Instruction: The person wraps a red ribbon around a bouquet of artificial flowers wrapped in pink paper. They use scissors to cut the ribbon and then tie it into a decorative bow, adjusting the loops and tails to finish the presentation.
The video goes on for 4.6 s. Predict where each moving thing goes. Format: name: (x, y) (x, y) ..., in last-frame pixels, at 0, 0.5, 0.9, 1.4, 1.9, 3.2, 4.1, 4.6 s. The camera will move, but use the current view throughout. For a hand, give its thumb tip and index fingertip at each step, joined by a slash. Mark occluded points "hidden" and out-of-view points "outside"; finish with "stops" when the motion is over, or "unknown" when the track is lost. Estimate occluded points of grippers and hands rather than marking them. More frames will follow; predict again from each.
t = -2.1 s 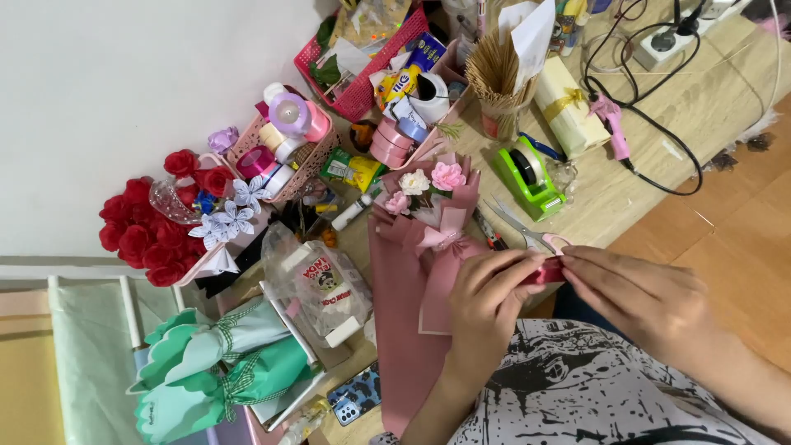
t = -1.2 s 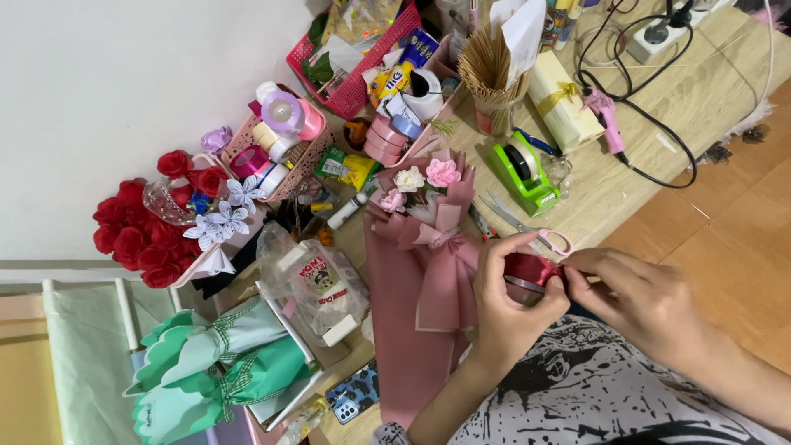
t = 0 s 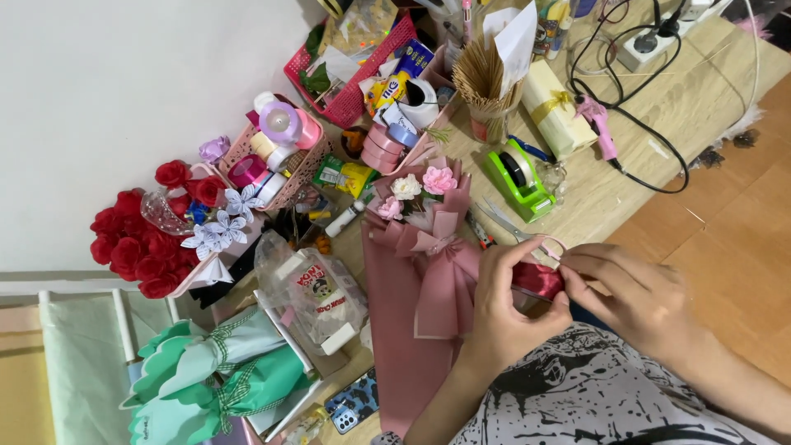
dark red ribbon roll: (535, 281) (532, 274) (510, 251) (509, 233) (496, 222) stops
length of dark red ribbon: hidden hidden (555, 237) (539, 217) (538, 192) (549, 201) (551, 201) (514, 210)
left hand: (558, 296)/(540, 240) (559, 290)/(529, 237) (481, 236)/(490, 230) (493, 219)/(490, 215) (541, 195)/(533, 193) (548, 194)/(544, 198) (550, 196)/(549, 201) (517, 217)/(505, 214)
right hand: (560, 278)/(566, 266) (563, 260)/(566, 253) (583, 202)/(576, 205) (556, 192)/(556, 184) (547, 190)/(541, 181) (565, 196)/(562, 192) (572, 194)/(573, 195) (560, 203)/(556, 181)

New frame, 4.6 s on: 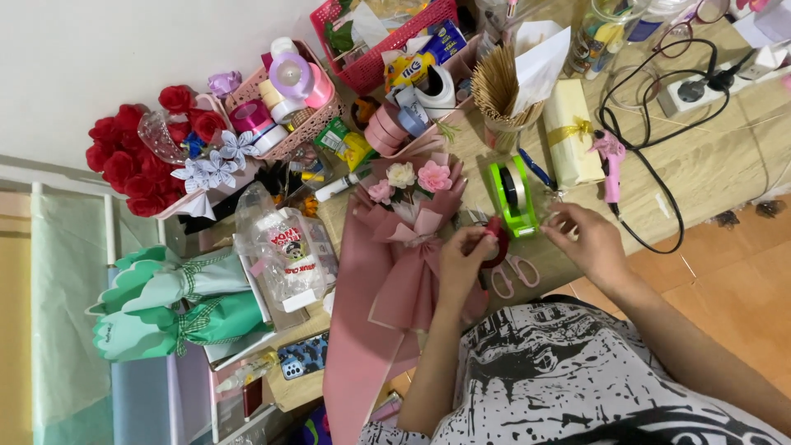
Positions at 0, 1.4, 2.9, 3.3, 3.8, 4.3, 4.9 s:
length of dark red ribbon: (496, 230) (524, 233) (542, 231) (553, 232) (553, 229) (560, 230) (559, 223)
pink-handled scissors: (509, 267) (569, 296) (570, 278) (573, 274) (575, 275) (578, 271) (583, 272)
left hand: (495, 238)/(487, 230) (518, 240)/(519, 236) (540, 237)/(534, 230) (551, 239)/(546, 234) (552, 232)/(548, 229) (557, 238)/(554, 232) (553, 228)/(553, 226)
right hand: (544, 234)/(548, 211) (575, 319)/(556, 299) (563, 291)/(556, 279) (571, 287)/(559, 279) (566, 287)/(560, 282) (572, 283)/(564, 280) (577, 281)/(568, 282)

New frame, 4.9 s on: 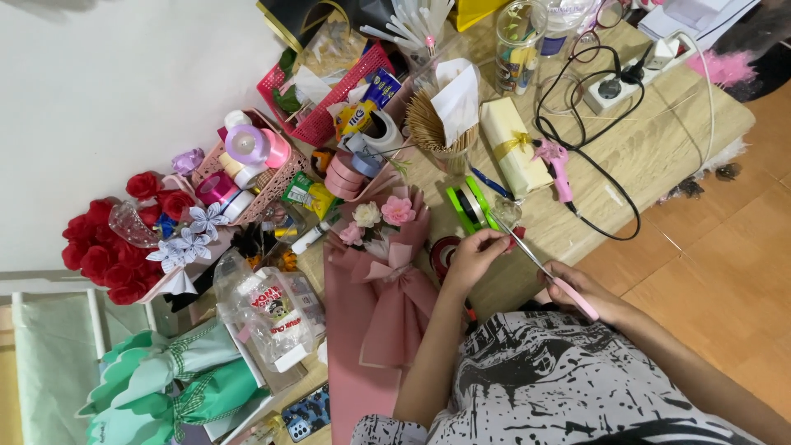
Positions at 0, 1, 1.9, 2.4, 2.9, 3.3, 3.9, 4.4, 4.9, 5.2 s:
length of dark red ribbon: (515, 235) (509, 246) (486, 265) (495, 269) (496, 266) (511, 275) (485, 254) (473, 255) (426, 252) (387, 311)
pink-handled scissors: (550, 276) (546, 271) (548, 273) (555, 277) (553, 273) (549, 269) (578, 250) (569, 242) (556, 237) (522, 238)
left hand: (511, 240)/(512, 238) (512, 244)/(513, 241) (511, 246)/(509, 220) (519, 253)/(514, 251) (516, 250)/(513, 251) (528, 270)/(523, 265) (511, 233)/(501, 192) (501, 221)/(489, 186) (435, 254)/(432, 235) (357, 302)/(360, 301)
right hand: (546, 285)/(540, 287) (542, 279)/(537, 283) (563, 282)/(535, 293) (575, 282)/(539, 291) (572, 282)/(539, 295) (561, 276)/(538, 284) (578, 263)/(588, 256) (564, 257)/(582, 248) (558, 275)/(562, 246) (517, 262)/(533, 244)

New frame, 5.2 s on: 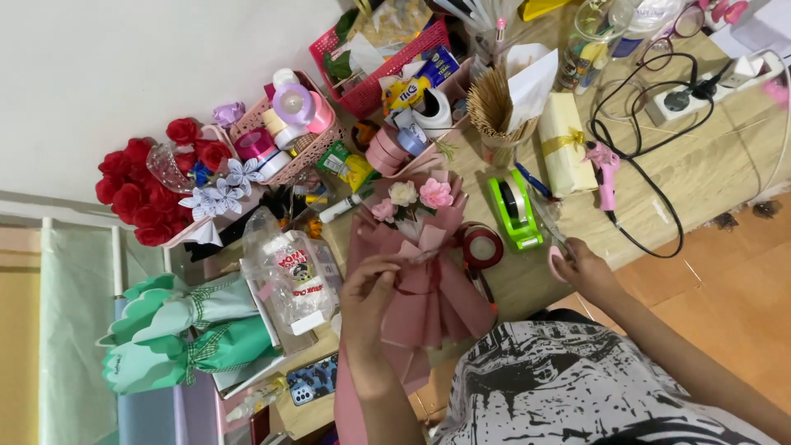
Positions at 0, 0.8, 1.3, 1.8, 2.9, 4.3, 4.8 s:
length of dark red ribbon: (426, 282) (373, 344) (396, 275) (429, 318) (405, 304) (413, 281) (460, 252)
left hand: (398, 269)/(401, 268) (382, 414)/(378, 389) (273, 341)/(283, 349) (427, 338)/(483, 339) (290, 311)/(306, 284) (401, 273)/(393, 267) (396, 266)/(401, 265)
right hand: (549, 260)/(566, 245) (460, 331)/(453, 260) (526, 245)/(509, 226) (485, 329)/(475, 323) (537, 283)/(528, 280) (440, 292)/(440, 264) (473, 258)/(477, 254)

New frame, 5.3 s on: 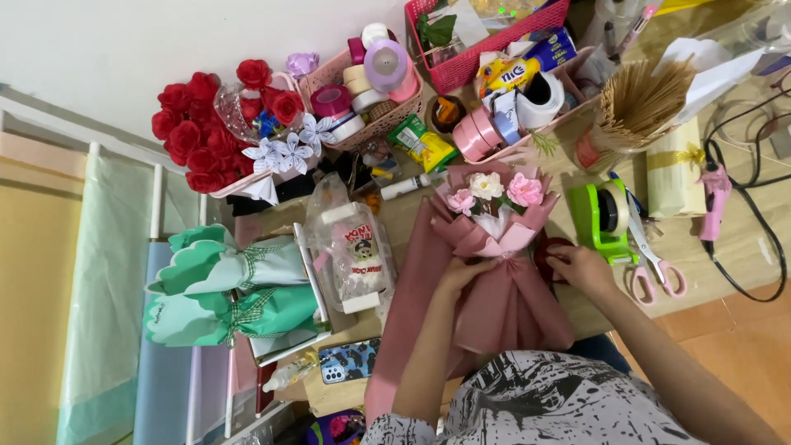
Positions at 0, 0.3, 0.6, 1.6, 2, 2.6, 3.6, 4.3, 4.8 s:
length of dark red ribbon: (550, 262) (592, 315) (593, 319) (507, 251) (505, 261) (497, 270) (516, 274) (508, 279) (520, 278)
flower bouquet wrapped in pink paper: (501, 256) (510, 265) (512, 271) (476, 260) stops
left hand: (506, 259)/(484, 244) (504, 274)/(488, 249) (502, 279)/(491, 254) (405, 253)/(346, 248) (368, 248)/(335, 245) (344, 244)/(343, 240) (436, 236)/(436, 224) (458, 249)/(459, 236) (403, 233)/(400, 217)
right hand: (548, 259)/(549, 253) (531, 252)/(530, 248) (523, 250)/(522, 247) (579, 236)/(591, 234) (637, 242)/(653, 246) (625, 214)/(640, 231) (556, 267)/(530, 227) (538, 273)/(536, 236) (593, 220)/(540, 213)

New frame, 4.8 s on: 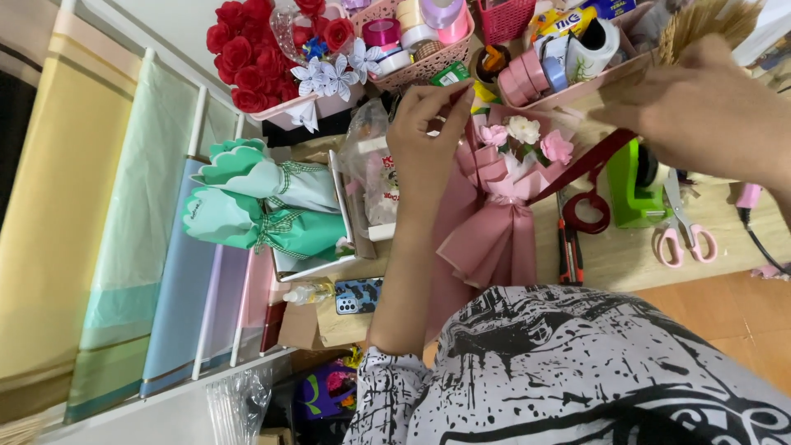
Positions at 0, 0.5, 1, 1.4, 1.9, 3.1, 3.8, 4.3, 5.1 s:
length of dark red ribbon: (575, 171) (568, 139) (558, 135) (553, 153) (529, 173) (563, 180) (591, 175) (591, 162) (582, 184)
left hand: (471, 98)/(471, 82) (552, 116)/(548, 95) (580, 113)/(556, 84) (577, 127)/(533, 40) (495, 215)/(479, 192) (506, 176)/(536, 154) (526, 156)/(520, 133) (584, 159)/(592, 129) (574, 211)/(525, 147)
right hand: (654, 126)/(599, 119) (636, 45)/(634, 80) (580, 89)/(587, 53) (575, 118)/(574, 105) (561, 143)/(581, 139) (623, 212)/(587, 169) (633, 119)/(649, 119) (610, 176)/(640, 168) (627, 161)/(632, 148)

